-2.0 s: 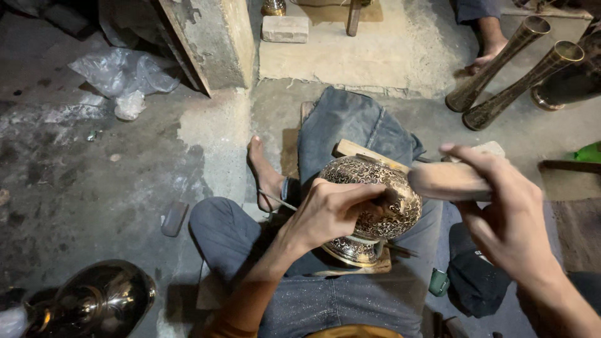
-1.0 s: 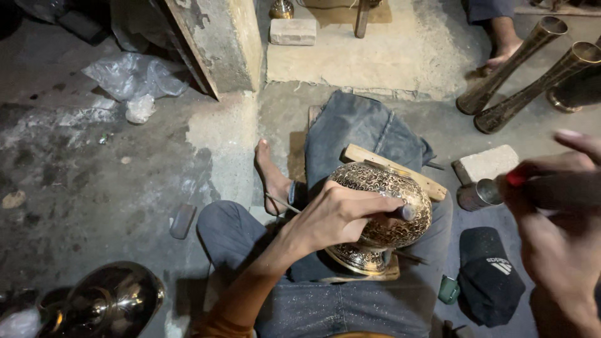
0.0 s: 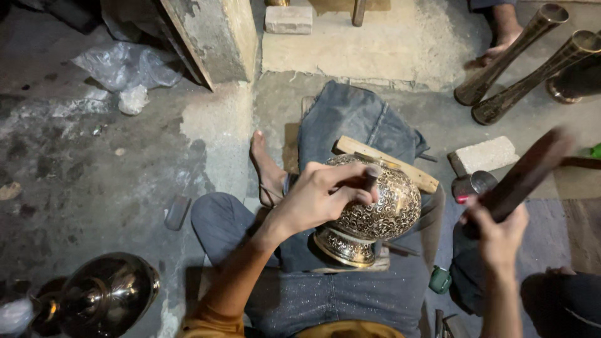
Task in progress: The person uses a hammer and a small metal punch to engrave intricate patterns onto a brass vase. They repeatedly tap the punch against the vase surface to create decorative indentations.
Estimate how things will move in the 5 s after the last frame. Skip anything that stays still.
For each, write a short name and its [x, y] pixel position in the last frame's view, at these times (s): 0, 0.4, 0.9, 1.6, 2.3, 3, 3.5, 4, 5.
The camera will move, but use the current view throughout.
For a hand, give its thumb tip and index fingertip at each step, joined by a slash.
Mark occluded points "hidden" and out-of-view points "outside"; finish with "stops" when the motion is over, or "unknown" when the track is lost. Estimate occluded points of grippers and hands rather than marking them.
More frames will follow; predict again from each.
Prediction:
wooden mallet stick: [521, 180] [423, 167] [489, 156] [480, 139] [451, 160] [415, 171] [555, 159] [434, 179] [544, 199]
small metal punch: [370, 179] [373, 186] [378, 181] [383, 186] [392, 185] [394, 186] [395, 187] [376, 183] [403, 199]
left hand: [365, 189]/[378, 174] [369, 191]/[381, 178] [359, 186]/[376, 176] [363, 195]/[376, 184] [368, 192]/[386, 189] [367, 190]/[386, 182] [370, 194]/[389, 181] [372, 199]/[403, 178] [372, 204]/[408, 189]
right hand: [478, 200]/[489, 194] [478, 186]/[475, 153] [455, 172]/[468, 130] [459, 195]/[457, 151] [458, 181]/[455, 158] [449, 172]/[467, 139] [457, 173]/[468, 153] [476, 200]/[465, 170] [466, 193]/[466, 177]

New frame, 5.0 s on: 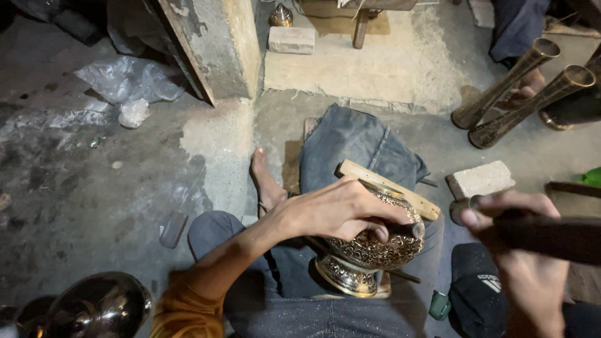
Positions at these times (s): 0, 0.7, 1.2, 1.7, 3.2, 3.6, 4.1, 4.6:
wooden mallet stick: [549, 237] [447, 235] [497, 218] [448, 191] [491, 133] [400, 159] [385, 166] [394, 150]
small metal punch: [408, 228] [399, 227] [382, 207] [383, 211] [372, 191] [370, 192] [373, 196] [381, 194]
left hand: [376, 232]/[413, 218] [369, 221]/[400, 215] [370, 217]/[387, 204] [361, 223]/[387, 204] [361, 204]/[372, 193] [360, 203]/[369, 192] [364, 201]/[374, 193] [368, 203]/[379, 191]
right hand: [471, 225]/[472, 210] [459, 252]/[464, 231] [464, 235]/[483, 223] [447, 214]/[433, 157] [471, 167]/[475, 122] [432, 186]/[411, 139] [432, 188]/[415, 135] [433, 199]/[418, 140]

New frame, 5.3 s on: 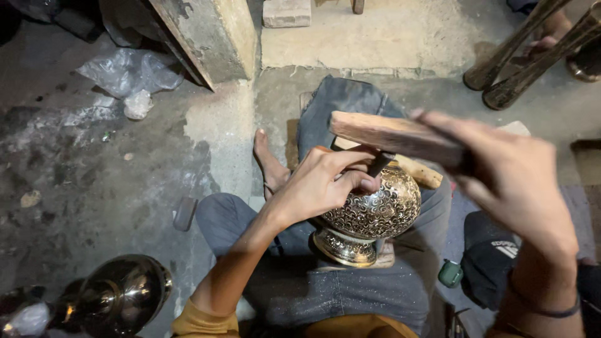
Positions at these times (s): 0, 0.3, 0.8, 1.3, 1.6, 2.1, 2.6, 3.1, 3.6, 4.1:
wooden mallet stick: [404, 139] [459, 127] [499, 134] [500, 138] [559, 107] [464, 135] [506, 175] [531, 192] [450, 196] [574, 225]
small metal punch: [378, 164] [380, 165] [386, 170] [382, 167] [380, 167] [379, 170] [395, 190] [404, 194] [399, 183] [410, 204]
left hand: [364, 172]/[378, 158] [365, 173]/[380, 160] [370, 179]/[385, 162] [368, 178]/[385, 161] [364, 180]/[379, 164] [362, 180]/[378, 163] [374, 191]/[394, 178] [374, 192]/[404, 181] [377, 191]/[399, 183] [390, 218]/[414, 200]
right hand: [438, 169]/[433, 115] [455, 188]/[456, 134] [491, 177]/[492, 129] [455, 152]/[486, 100] [467, 151]/[505, 91] [454, 185]/[463, 124] [474, 203]/[496, 167] [492, 221]/[514, 194] [476, 235]/[478, 183] [533, 211]/[555, 195]

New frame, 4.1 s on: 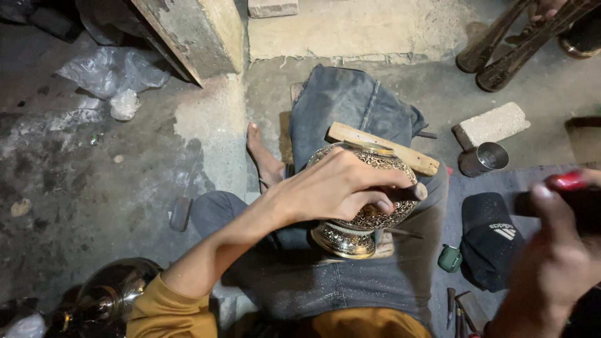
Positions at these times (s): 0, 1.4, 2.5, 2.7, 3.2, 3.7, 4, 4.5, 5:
wooden mallet stick: [573, 205] [449, 192] [514, 193] [512, 194] [485, 214] [500, 165] [418, 161] [407, 163] [435, 145]
small metal punch: [407, 192] [391, 196] [401, 211] [402, 212] [379, 172] [389, 178] [385, 180] [386, 180] [392, 177]
left hand: [387, 208]/[411, 188] [378, 204]/[407, 189] [346, 202]/[405, 199] [346, 202]/[405, 201] [356, 174]/[397, 168] [365, 183]/[385, 169] [366, 186]/[385, 177] [370, 186]/[392, 167] [370, 182]/[391, 164]
right hand: [531, 192]/[552, 175] [474, 201]/[479, 161] [458, 203]/[483, 176] [460, 210]/[478, 164] [460, 218]/[471, 200] [473, 192]/[483, 176] [470, 196]/[470, 162] [454, 195]/[454, 151] [467, 181]/[471, 146]

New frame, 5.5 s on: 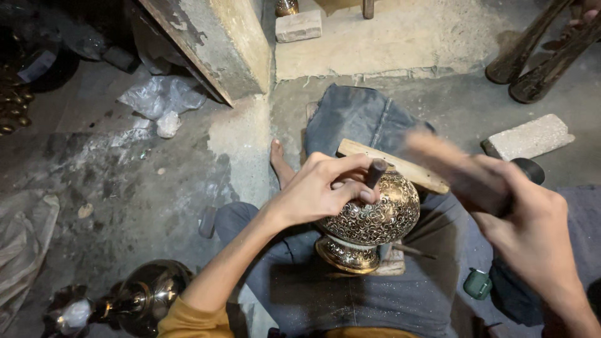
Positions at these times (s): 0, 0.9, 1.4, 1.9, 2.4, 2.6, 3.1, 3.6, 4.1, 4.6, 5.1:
wooden mallet stick: [460, 174] [406, 131] [429, 124] [399, 157] [470, 131] [516, 127] [466, 146] [434, 177] [562, 117] [446, 112] [436, 130]
small metal punch: [374, 175] [376, 175] [380, 179] [384, 182] [396, 180] [396, 183] [398, 186] [393, 184] [387, 165] stops
left hand: [358, 186]/[380, 164] [361, 187]/[375, 172] [361, 189]/[372, 171] [361, 193]/[374, 189] [374, 185]/[395, 170] [369, 193]/[391, 178] [370, 192]/[392, 180] [369, 187]/[391, 176] [365, 176]/[385, 160] stops
right hand: [475, 211]/[479, 165] [459, 163]/[442, 118] [440, 167]/[436, 107] [463, 180]/[436, 130] [474, 156]/[483, 120] [454, 159]/[466, 130] [472, 185]/[480, 125] [461, 208]/[457, 162] [485, 135]/[520, 96] [475, 144]/[467, 106] [460, 168]/[460, 123]

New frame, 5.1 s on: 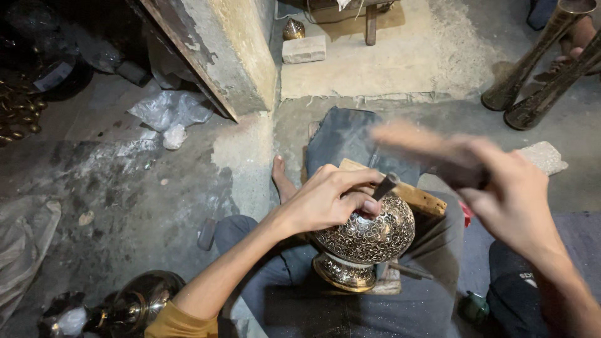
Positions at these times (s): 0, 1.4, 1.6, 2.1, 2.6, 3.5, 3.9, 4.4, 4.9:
wooden mallet stick: [432, 153] [478, 172] [473, 189] [450, 233] [462, 222] [514, 224] [496, 219] [498, 221] [493, 223]
small metal punch: [384, 187] [391, 198] [392, 200] [372, 190] [301, 152] [359, 296] hidden hidden hidden
round engraved brass vase: [362, 223] [362, 223] [362, 223] [358, 224] [360, 225] [349, 225] stops
left hand: [363, 195]/[382, 183] [364, 197]/[390, 188] [365, 199]/[394, 195] [359, 191]/[385, 188] [308, 153]/[301, 144] [267, 214]/[266, 202] [279, 207]/[277, 192] [281, 236]/[279, 212] [284, 253]/[281, 223]
right hand: [454, 190]/[454, 148] [451, 198]/[477, 163] [457, 220]/[473, 182] [447, 253]/[457, 224] [418, 239]/[424, 231] [474, 223]/[483, 223] [452, 227]/[469, 221] [453, 230]/[469, 227] [451, 233]/[466, 228]

